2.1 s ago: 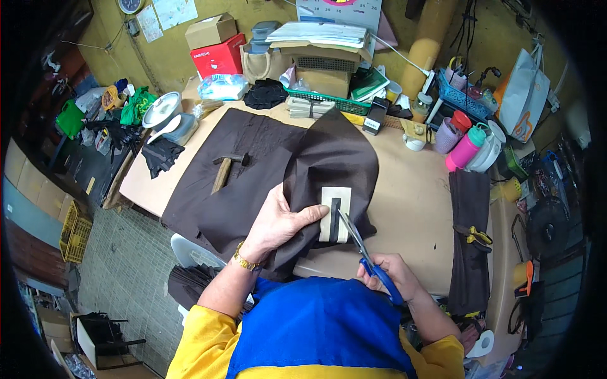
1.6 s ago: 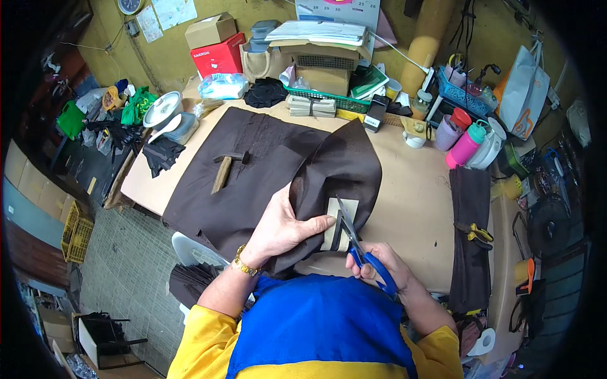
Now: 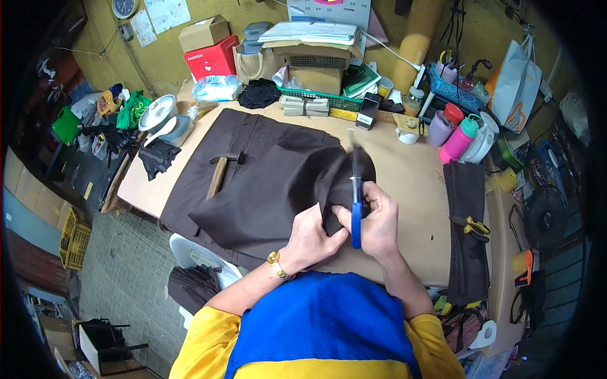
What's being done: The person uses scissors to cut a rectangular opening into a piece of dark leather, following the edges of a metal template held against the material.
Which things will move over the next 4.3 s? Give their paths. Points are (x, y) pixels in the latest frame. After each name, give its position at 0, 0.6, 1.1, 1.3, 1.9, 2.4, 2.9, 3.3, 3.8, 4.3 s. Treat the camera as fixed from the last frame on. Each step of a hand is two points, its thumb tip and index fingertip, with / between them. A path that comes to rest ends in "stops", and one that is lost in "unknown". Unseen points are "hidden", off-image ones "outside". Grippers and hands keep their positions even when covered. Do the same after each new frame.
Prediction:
blue-handled scissors: (357, 194) (266, 269) (383, 180) (383, 171) (401, 173) (374, 190) (359, 187) (373, 177) (382, 193) (345, 228)
dark brown fabric piece with beige rectangular frame: (289, 194) (336, 198) (321, 201) (318, 188) (314, 190) (318, 190) (326, 194) (316, 201) stops
left hand: (339, 223)/(335, 208) (339, 178)/(346, 162) (324, 196)/(338, 184) (320, 200)/(319, 201) (334, 233)/(321, 194) (344, 198)/(324, 181) (351, 194)/(326, 192) (307, 161)/(331, 171) (309, 186)/(315, 183) (315, 189)/(313, 177)
right hand: (335, 210)/(350, 203) (288, 277)/(291, 259) (349, 208)/(362, 191) (349, 192)/(363, 185) (375, 186)/(386, 184) (355, 203)/(362, 201) (346, 202)/(353, 198) (350, 194)/(358, 190) (356, 204)/(368, 196) (337, 248)/(334, 246)

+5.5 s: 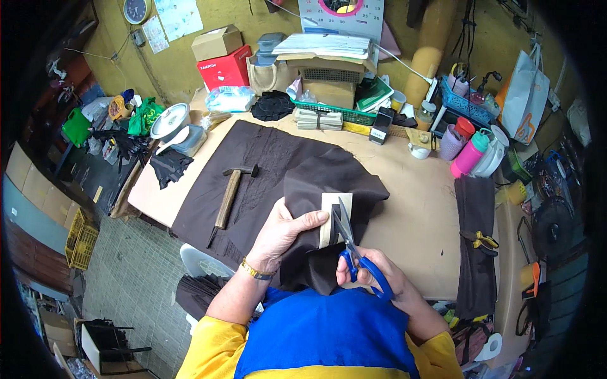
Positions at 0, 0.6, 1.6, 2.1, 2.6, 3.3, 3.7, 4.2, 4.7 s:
left hand: (326, 214)/(324, 197) (317, 206)/(313, 189) (314, 209)/(315, 197) (314, 211)/(316, 201) (308, 204)/(313, 195) (312, 209)/(317, 199) (309, 208)/(315, 199) (313, 208)/(317, 198) (315, 209)/(320, 199)
right hand: (356, 275)/(342, 269) (360, 286)/(348, 281) (349, 279)/(342, 277) (346, 272)/(335, 266) (345, 280)/(336, 273) (344, 271)/(334, 267) (338, 271)/(340, 272) (341, 269)/(343, 274) (338, 270)/(346, 276)

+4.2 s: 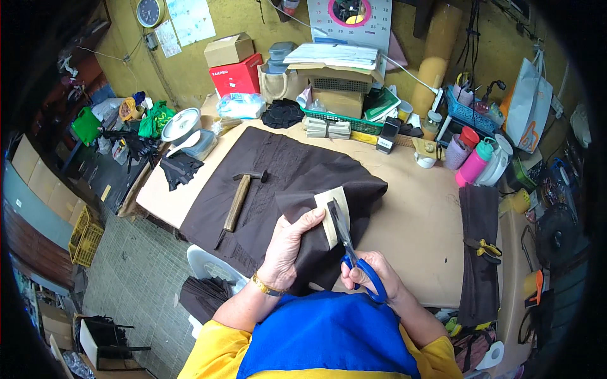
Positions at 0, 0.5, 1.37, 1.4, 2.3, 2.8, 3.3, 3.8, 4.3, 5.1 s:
blue-handled scissors: (350, 252) (352, 251) (352, 251) (352, 252) (366, 258) (366, 255) (364, 256) (352, 248) stops
left hand: (321, 212)/(325, 203) (323, 212)/(328, 204) (324, 212)/(328, 204) (324, 211)/(327, 203) (325, 212)/(315, 189) (320, 208)/(311, 190) (321, 207)/(313, 192) (325, 212)/(328, 205) stops
right hand: (346, 271)/(348, 276) (344, 272)/(351, 279) (343, 273)/(351, 282) (345, 274)/(349, 281) (381, 288)/(363, 284) (380, 283)/(363, 283) (378, 282)/(361, 283) (354, 268)/(343, 272) (345, 263)/(341, 271) (342, 263)/(341, 272)

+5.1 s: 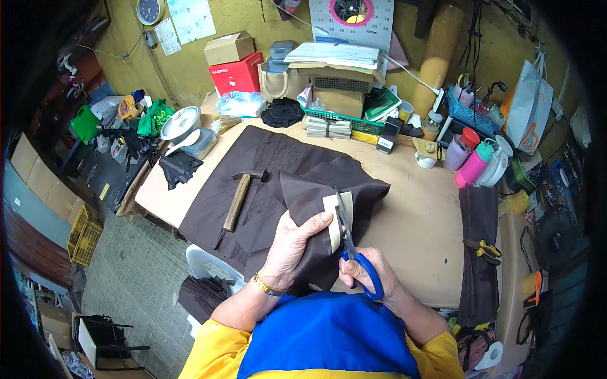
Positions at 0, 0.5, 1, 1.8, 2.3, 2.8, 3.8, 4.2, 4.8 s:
blue-handled scissors: (350, 247) (365, 254) (362, 251) (362, 247) (362, 247) (368, 251) (350, 249) (348, 246) (348, 243)
dark brown fabric piece with beige rectangular frame: (328, 224) (328, 217) (327, 216) (326, 213) (326, 212) (320, 216) (324, 210) stops
left hand: (328, 215)/(331, 202) (326, 209)/(313, 187) (331, 216)/(316, 188) (332, 215)/(322, 186) (332, 216)/(324, 190) (317, 200)/(320, 189) (314, 202)/(327, 195) (314, 204)/(326, 198) (321, 208)/(322, 196)
right hand: (344, 264)/(342, 273) (373, 279)/(358, 278) (370, 278)/(357, 273) (365, 274)/(362, 276) (358, 271)/(366, 277) (379, 281)/(357, 273) (347, 280)/(345, 274) (345, 274)/(341, 268) (342, 269)/(339, 262)

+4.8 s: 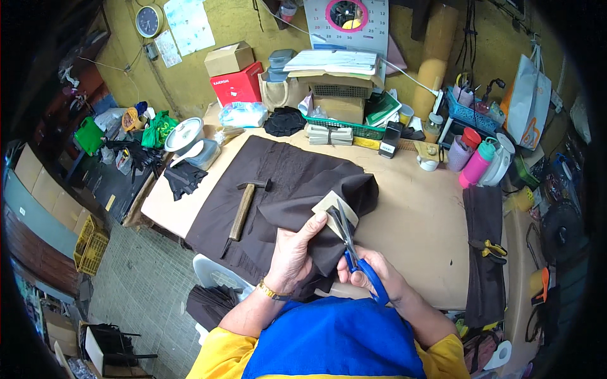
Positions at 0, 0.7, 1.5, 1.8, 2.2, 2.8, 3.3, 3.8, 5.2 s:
blue-handled scissors: (351, 249) (350, 251) (346, 256) (355, 257) (349, 257) (349, 256) (348, 255) (348, 255) (406, 208)
dark brown fabric piece with beige rectangular frame: (328, 219) (327, 223) (322, 220) (322, 218) (327, 222) (326, 221) (326, 221) (325, 221) (335, 231)
left hand: (323, 216)/(324, 204) (322, 218)/(324, 208) (318, 220)/(315, 208) (323, 226)/(320, 216) stops
right hand: (346, 275)/(342, 268) (347, 278)/(340, 271) (341, 283)/(338, 278) (354, 283)/(350, 280) (343, 281)/(342, 278) (344, 276)/(344, 284) (339, 276)/(347, 287) (337, 275)/(349, 288) (360, 250)/(364, 235)

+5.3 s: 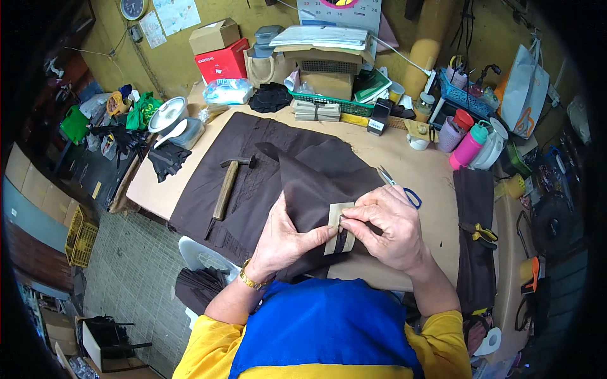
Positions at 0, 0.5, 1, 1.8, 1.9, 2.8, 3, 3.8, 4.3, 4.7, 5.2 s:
dark brown fabric piece with beige rectangular frame: (320, 208) (320, 209) (319, 206) (326, 207) (327, 207) (340, 201) (328, 198) (326, 198) (327, 196) (326, 198) (345, 219)
left hand: (333, 229)/(317, 192) (335, 233)/(321, 197) (335, 232)/(321, 195) (340, 241)/(328, 196) (341, 241)/(330, 197) (329, 255)/(336, 230) (334, 229)/(336, 206) (339, 217)/(331, 187) (337, 209)/(330, 191) (331, 220)/(325, 193) (304, 254)/(322, 237)
right hand: (347, 225)/(352, 213) (358, 216)/(359, 208) (351, 225)/(355, 215) (356, 209)/(356, 200) (355, 209)/(355, 198) (364, 148)/(380, 140) (367, 143)/(378, 130) (350, 211)/(353, 201) (345, 211)/(348, 209) (394, 216)/(404, 196) (364, 226)/(346, 216)

